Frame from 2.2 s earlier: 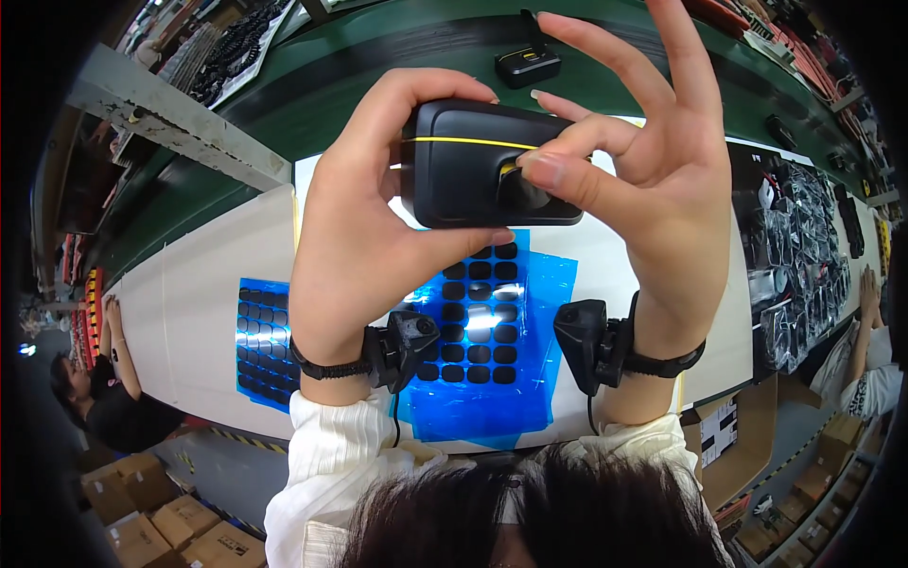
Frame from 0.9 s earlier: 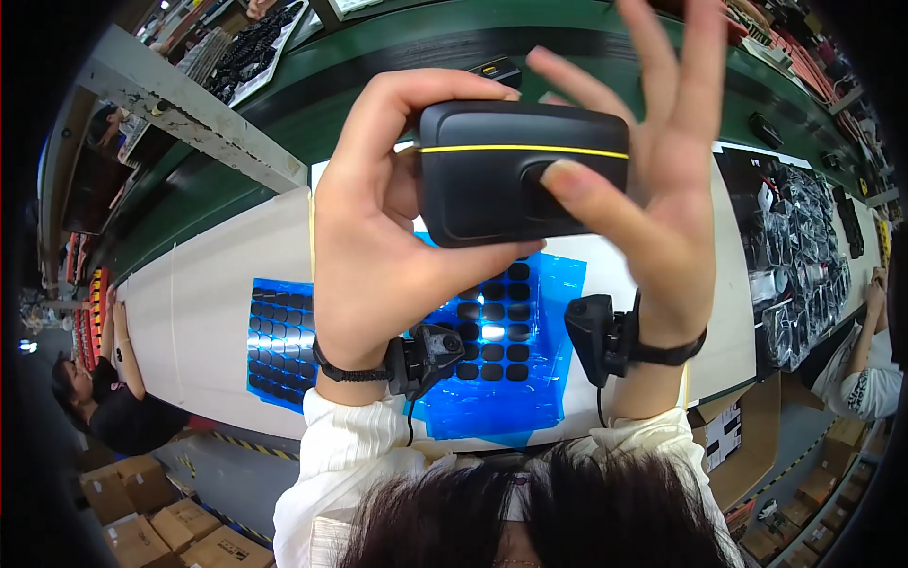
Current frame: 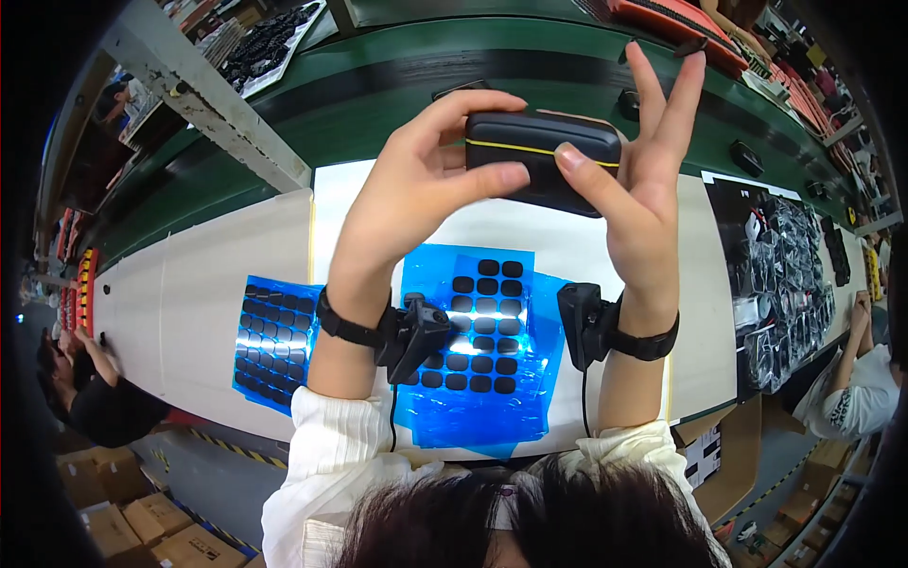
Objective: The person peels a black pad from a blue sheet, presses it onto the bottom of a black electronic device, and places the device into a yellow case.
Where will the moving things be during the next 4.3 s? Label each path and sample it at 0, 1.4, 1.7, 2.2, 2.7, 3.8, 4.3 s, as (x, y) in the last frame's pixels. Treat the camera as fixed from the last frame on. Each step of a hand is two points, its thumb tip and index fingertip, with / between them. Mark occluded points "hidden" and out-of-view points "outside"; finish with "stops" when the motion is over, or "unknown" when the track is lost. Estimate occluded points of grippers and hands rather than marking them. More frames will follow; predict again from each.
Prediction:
black case with yellow interior: (543, 159) (352, 120) stops
black case with yellow interior: (461, 91) (409, 102) (396, 104) (501, 171) (499, 190) (508, 183) (515, 182)
black oval pad: (626, 54) (669, 119) (644, 140) (578, 197) (531, 216) (518, 204) (522, 199)
black oval pad: (690, 47) (723, 81) (767, 88) hidden hidden hidden hidden
left hand: (524, 220)/(507, 97) (407, 120)/(383, 82) (398, 124)/(370, 93) (476, 222)/(464, 100) (485, 266)/(436, 100) (491, 262)/(459, 102) (502, 254)/(455, 100)
right hand: (571, 144)/(669, 53) (705, 133)/(715, 87) (696, 145)/(749, 90) (618, 235)/(724, 83) (574, 291)/(657, 121) (568, 211)/(612, 80) (546, 197)/(588, 76)

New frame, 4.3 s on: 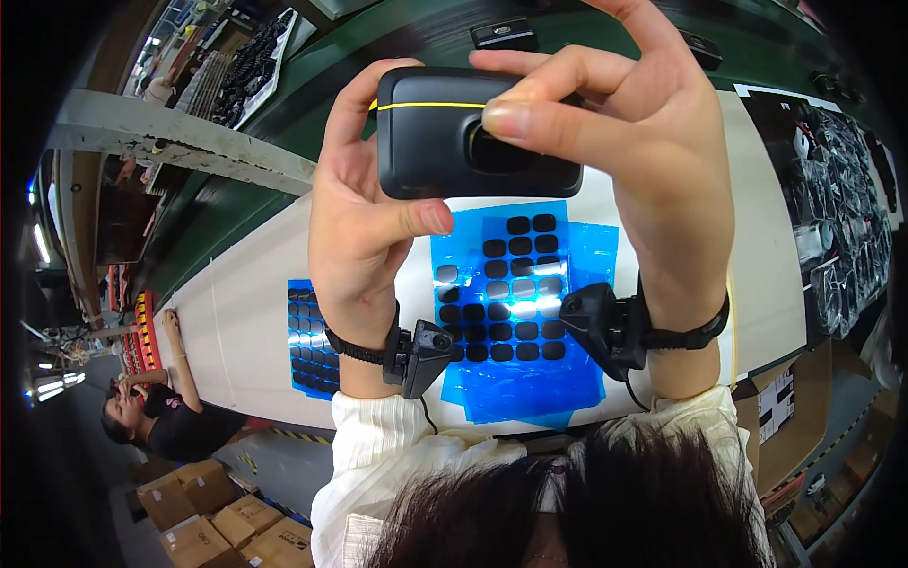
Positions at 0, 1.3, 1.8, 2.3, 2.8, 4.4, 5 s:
black case with yellow interior: (480, 132) (513, 106) (558, 84) (356, 114) stops
black case with yellow interior: (504, 35) (504, 35) (504, 35) (504, 35) (414, 46) (496, 118) (469, 103)
black oval pad: hidden outside (662, 8) (661, 31) (650, 34) (520, 138) (505, 123)
left hand: (468, 224)/(400, 63) (486, 165)/(413, 49) (548, 111)/(500, 33) (489, 55)/(482, 5) (404, 80)/(384, 43) (523, 201)/(467, 52) (514, 186)/(434, 39)
right hand: (515, 140)/outside (499, 96)/outside (671, 14)/outside (682, 22)/(683, 14) (665, 24)/(664, 18) (522, 110)/(528, 106) (533, 47)/outside

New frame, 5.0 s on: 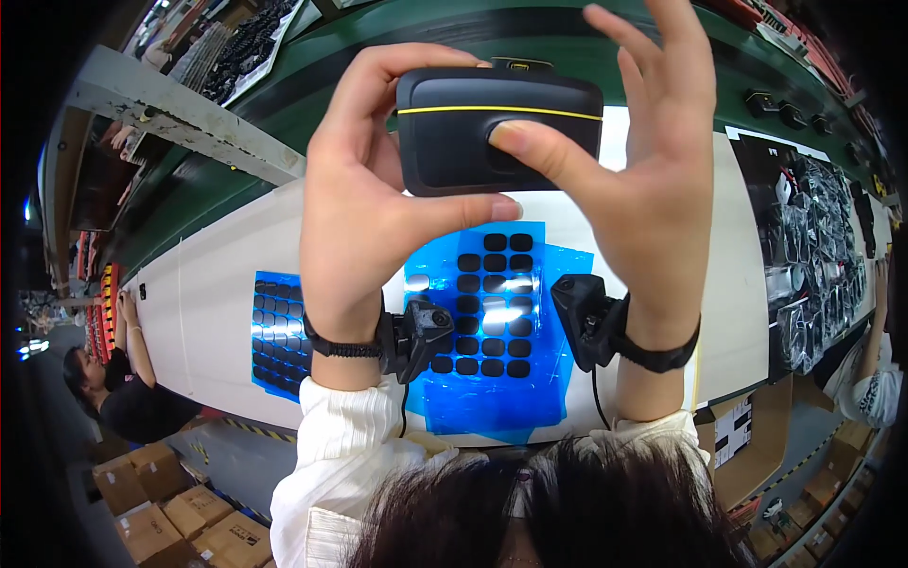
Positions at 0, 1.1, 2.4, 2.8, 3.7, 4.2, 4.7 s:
black case with yellow interior: (499, 131) (659, 76) (339, 138) stops
black case with yellow interior: (521, 65) (521, 65) (443, 145) (434, 147) stops
blue sheet of black pads: (477, 305) (477, 305) (477, 305) (477, 305) (444, 306) (412, 274) (426, 244)
left hand: (510, 210)/(458, 51) (597, 95)/(575, 17) (432, 149)/(424, 104) (386, 249)/(379, 218) (414, 261)/(427, 200) (377, 216)/(391, 154) (357, 183)/(376, 137)
right hand: (556, 79)/(584, 15) (772, 96)/(778, 84) (506, 255)/(495, 195) (508, 235)/(500, 197) (494, 251)/(443, 217) (447, 423)/(366, 413) (482, 349)/(728, 361)

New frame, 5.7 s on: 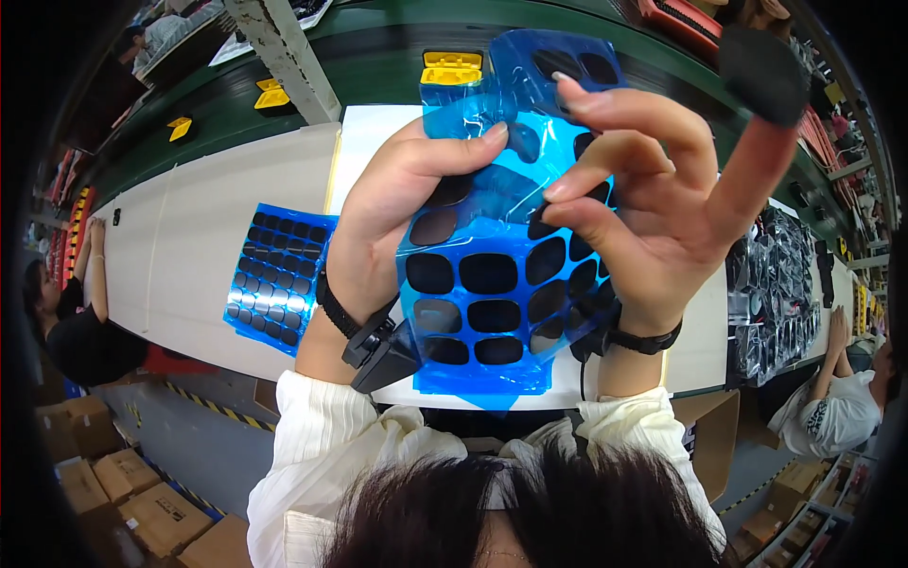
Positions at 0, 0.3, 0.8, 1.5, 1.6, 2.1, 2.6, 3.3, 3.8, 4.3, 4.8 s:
black case with yellow interior: (476, 122) (476, 122) (481, 118) (570, 112) (567, 114) (569, 122) (579, 107) (474, 63) stops
black case with yellow interior: (722, 159) (722, 159) (722, 159) (722, 159) (722, 159) (722, 159) (722, 159) (722, 159) (564, 69) (569, 116) (556, 125)
blue sheet of black pads: (508, 213) (506, 239) (498, 288) stops
black oval pad: (543, 222) (720, 190) (655, 152) (562, 148) (563, 146) (563, 154) (552, 137) hidden hidden hidden hidden
black oval pad: hidden (751, 119) (688, 77) hidden hidden hidden (604, 54) (684, 113) (661, 117) (625, 124) (595, 129)
black oval pad: (763, 74) (835, 106) (747, 55) hidden hidden hidden (652, 37) (737, 76) hidden hidden hidden
left hand: (497, 119)/(525, 115) (480, 174)/(485, 166) (460, 131)/(459, 88) (554, 201)/(550, 71) (552, 202)/(550, 71) (553, 207)/(552, 77) (545, 187)/(543, 58) (440, 98)/(426, 44) (508, 93)/(500, 58) (567, 156)/(573, 66) (585, 162)/(572, 71)
right hand: (556, 229)/(815, 108) (745, 197)/(841, 122) (669, 130)/(752, 66) (592, 132)/(672, 31) (588, 137)/(669, 31) (588, 141)/(658, 58) (588, 111)/(656, 51) (689, 103)/(741, 81) (697, 127)/(751, 72) (646, 146)/(726, 54) (617, 117)/(678, 36)

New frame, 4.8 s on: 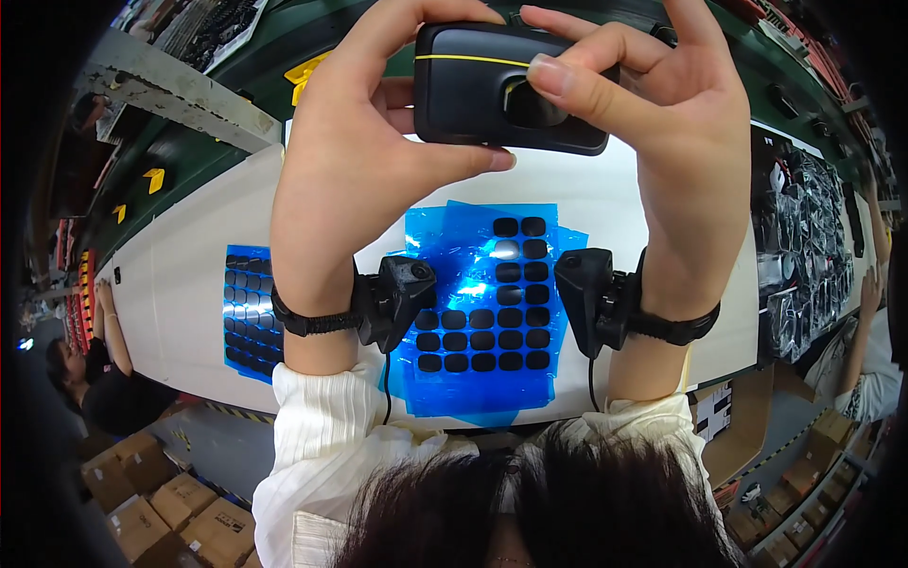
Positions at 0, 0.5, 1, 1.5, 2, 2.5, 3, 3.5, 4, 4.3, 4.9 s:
black case with yellow interior: (511, 89) (502, 70) (530, 88) (523, 70) (541, 69) (578, 67) (536, 19) (368, 40) stops
black case with yellow interior: (609, 20) (609, 20) (609, 20) (609, 20) (609, 20) (609, 20) (609, 20) outside (480, 118) (477, 126) (461, 108)
black oval pad: (535, 104) (530, 92) (539, 107) (541, 80) (552, 86) hidden hidden hidden hidden hidden hidden
black oval pad: hidden hidden hidden outside outside outside (681, 40) (637, 42) (502, 123) (482, 139) (477, 125)
left hand: (535, 154)/(490, 18) (525, 163)/(479, 3) (519, 169)/outside (521, 164)/(471, 3) (538, 157)/(495, 7) (534, 132)/(499, 14) (492, 46)/outside (394, 47)/(371, 11) (467, 167)/(475, 52) (465, 175)/(499, 61) (476, 171)/(486, 49)
right hand: (560, 81)/outside (505, 71)/outside (548, 53)/outside (553, 68)/outside (578, 68)/outside (629, 31)/(628, 24) (691, 44)/(698, 33) (649, 42)/(658, 20) (525, 133)/outside (508, 156)/outside (491, 186)/(514, 29)

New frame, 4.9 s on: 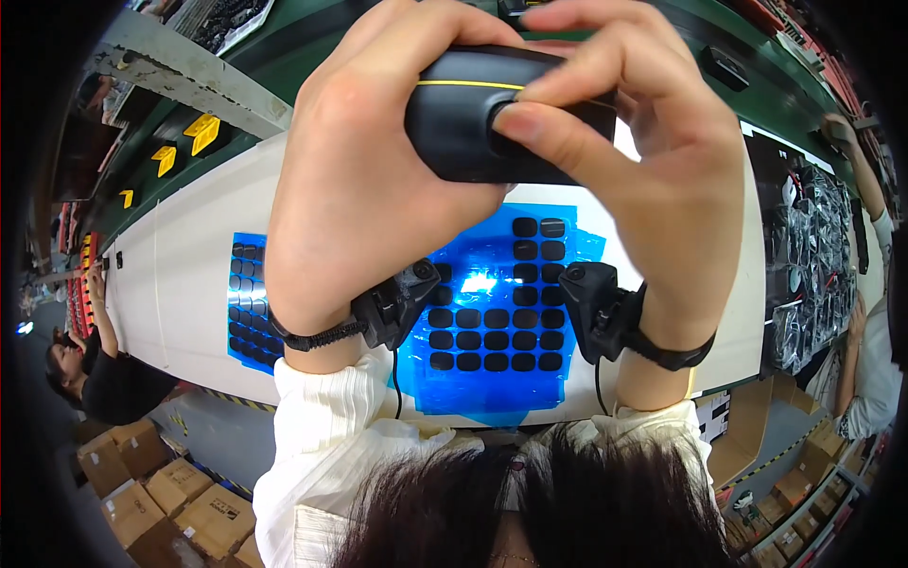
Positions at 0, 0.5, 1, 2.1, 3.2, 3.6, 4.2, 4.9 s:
black case with yellow interior: (511, 115) (559, 116) (636, 94) (647, 15) (536, 27) stops
black case with yellow stripe: outside outside outside outside (462, 81) (420, 104) stops
blue sheet of black pads: (498, 291) (498, 291) (498, 291) (498, 291) (498, 291) (498, 291) (502, 276) (492, 261)
black oval pad: (519, 132) (553, 133) hidden hidden hidden hidden hidden hidden
left hand: (511, 178)/(531, 51) (536, 176)/(545, 43) (589, 137)/(573, 18) (625, 48)/outside (445, 91)/(448, 43) (438, 199)/(428, 153) (493, 203)/(476, 186) (455, 147)/(532, 166)
right hand: (531, 197)/(562, 33) (566, 98)/outside (713, 52)/(731, 42) (702, 93)/(774, 71) (651, 98)/(660, 69) (476, 173)/(485, 123) (550, 240)/(540, 179) (515, 211)/(487, 100)

